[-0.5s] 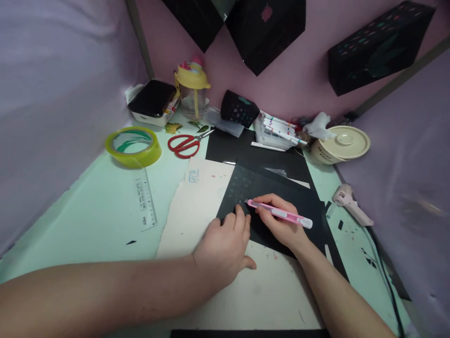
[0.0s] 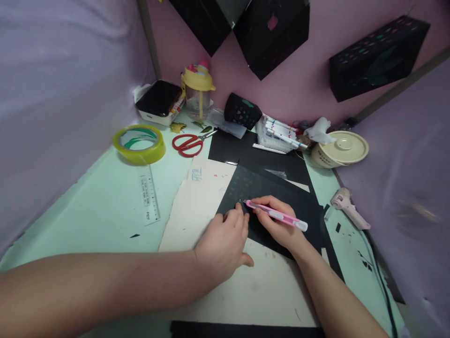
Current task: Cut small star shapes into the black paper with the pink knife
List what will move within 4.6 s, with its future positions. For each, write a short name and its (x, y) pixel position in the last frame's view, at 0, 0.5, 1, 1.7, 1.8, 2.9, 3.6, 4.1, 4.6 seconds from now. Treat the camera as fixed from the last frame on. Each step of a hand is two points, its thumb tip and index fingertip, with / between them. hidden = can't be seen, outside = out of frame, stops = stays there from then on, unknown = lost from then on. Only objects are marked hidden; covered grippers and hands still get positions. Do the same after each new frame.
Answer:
pink craft knife: (276, 214) (284, 204) (295, 213) (283, 207) (282, 207) (279, 216) (278, 220) (281, 214) (280, 215)
black paper sheet with star marks: (271, 214) (272, 228) (273, 230) (276, 235) stops
left hand: (252, 260)/(248, 214) (248, 256)/(247, 214) (244, 249)/(246, 210) (241, 239)/(246, 208) (241, 239)/(246, 208) (247, 232)/(246, 200) stops
right hand: (256, 209)/(251, 204) (264, 201)/(260, 197) (271, 205)/(266, 201) (263, 200)/(260, 197) (263, 200)/(259, 197) (261, 207)/(257, 201) (259, 208)/(256, 206) (262, 204)/(259, 200) (261, 205)/(258, 201)

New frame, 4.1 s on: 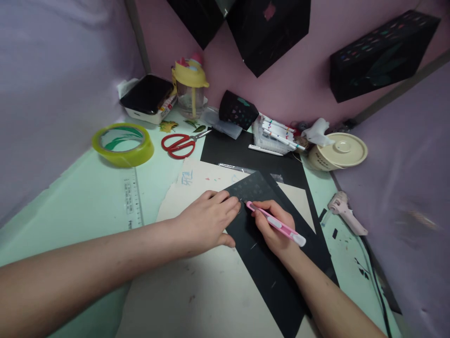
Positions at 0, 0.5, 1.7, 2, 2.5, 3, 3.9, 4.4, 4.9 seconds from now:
pink craft knife: (276, 223) (274, 225) (271, 232) (298, 224) (284, 214) (281, 217) (276, 231) stops
black paper sheet with star marks: (273, 249) (272, 249) (273, 250) (274, 251) (268, 259) (267, 253) stops
right hand: (256, 211)/(253, 207) (255, 213)/(252, 208) (253, 217)/(249, 213) (271, 212)/(266, 209) (264, 206)/(262, 207) (263, 208)/(259, 208) (260, 216)/(256, 219) stops

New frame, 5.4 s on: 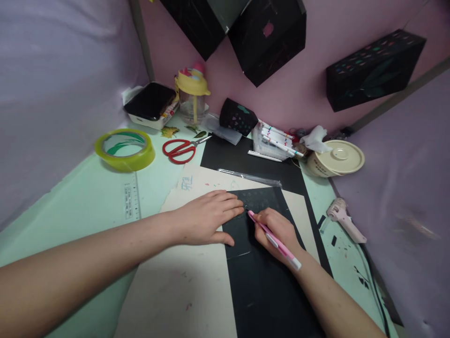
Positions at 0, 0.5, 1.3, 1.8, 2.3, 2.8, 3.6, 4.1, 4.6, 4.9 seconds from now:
pink craft knife: (274, 239) (282, 227) (277, 223) (283, 222) (264, 215) (297, 205) (255, 211) (267, 205) (338, 210) (329, 212)
tiny black paper cutout: hidden hidden hidden hidden hidden (275, 193) (294, 200) stops
right hand: (257, 223)/(255, 226) (264, 216)/(261, 216) (258, 215)/(256, 213) (263, 213)/(261, 204) (249, 208)/(243, 206) (277, 195)/(280, 189) (250, 206)/(249, 203) (257, 198)/(262, 193) (319, 196)/(325, 193) (310, 198)/(310, 200)

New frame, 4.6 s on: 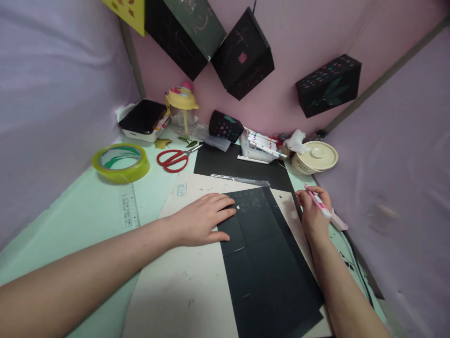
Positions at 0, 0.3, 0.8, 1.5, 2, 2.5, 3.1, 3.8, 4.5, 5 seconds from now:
pink craft knife: (318, 202) (311, 204) (299, 205) (278, 195) (277, 197) (291, 208) (299, 261) (312, 210) (287, 207) (287, 214)
black paper sheet with star marks: (262, 255) (263, 253) (266, 253) (260, 264) (261, 264) (246, 260) (222, 238) (210, 234) (209, 242) (206, 239)
left hand: (229, 240)/(237, 212) (230, 237)/(231, 212) (230, 231)/(232, 204) (229, 226)/(230, 197) (230, 226)/(229, 198) (230, 211)/(229, 189) (233, 258)/(240, 228) (228, 326)/(245, 259) (246, 251)/(248, 223) (237, 248)/(252, 229)
right hand: (301, 191)/(306, 188) (294, 193)/(295, 196) (285, 197)/(284, 192) (263, 198)/(266, 188) (268, 207)/(269, 192) (276, 209)/(281, 202) (280, 245)/(288, 246) (285, 201)/(275, 200) (264, 203)/(264, 203) (265, 208)/(264, 207)

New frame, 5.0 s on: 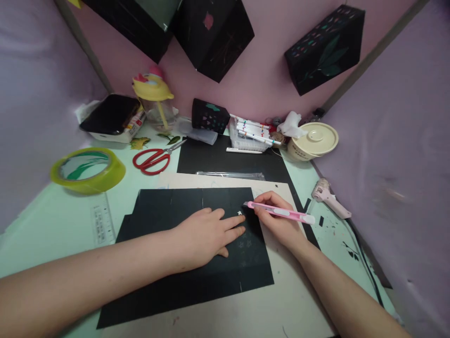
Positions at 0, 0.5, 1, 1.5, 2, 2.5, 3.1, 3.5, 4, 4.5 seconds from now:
pink craft knife: (281, 211) (285, 214) (280, 220) (278, 220) (275, 229) (272, 235) (275, 237) (276, 235) (276, 229) (276, 230)
right hand: (256, 206)/(255, 205) (260, 209)/(262, 213) (256, 213)/(257, 215) (255, 212)/(256, 216) (251, 216)/(252, 217) (251, 218)/(252, 220) (252, 219)/(253, 222) (253, 220)/(254, 222) (253, 215)/(254, 218) (253, 216)/(253, 218)

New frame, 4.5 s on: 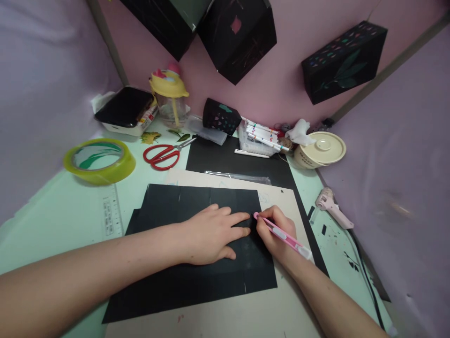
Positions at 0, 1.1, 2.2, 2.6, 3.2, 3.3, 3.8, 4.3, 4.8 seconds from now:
pink craft knife: (283, 235) (284, 233) (291, 224) (290, 221) (288, 222) (288, 222) (287, 225) (285, 232) (288, 233)
right hand: (260, 220)/(260, 221) (260, 218)/(261, 221) (268, 212)/(269, 211) (266, 213)/(262, 211) (266, 216)/(261, 214) (266, 216)/(261, 214) (265, 217)/(259, 216) (264, 221)/(260, 223) (266, 221)/(264, 225)

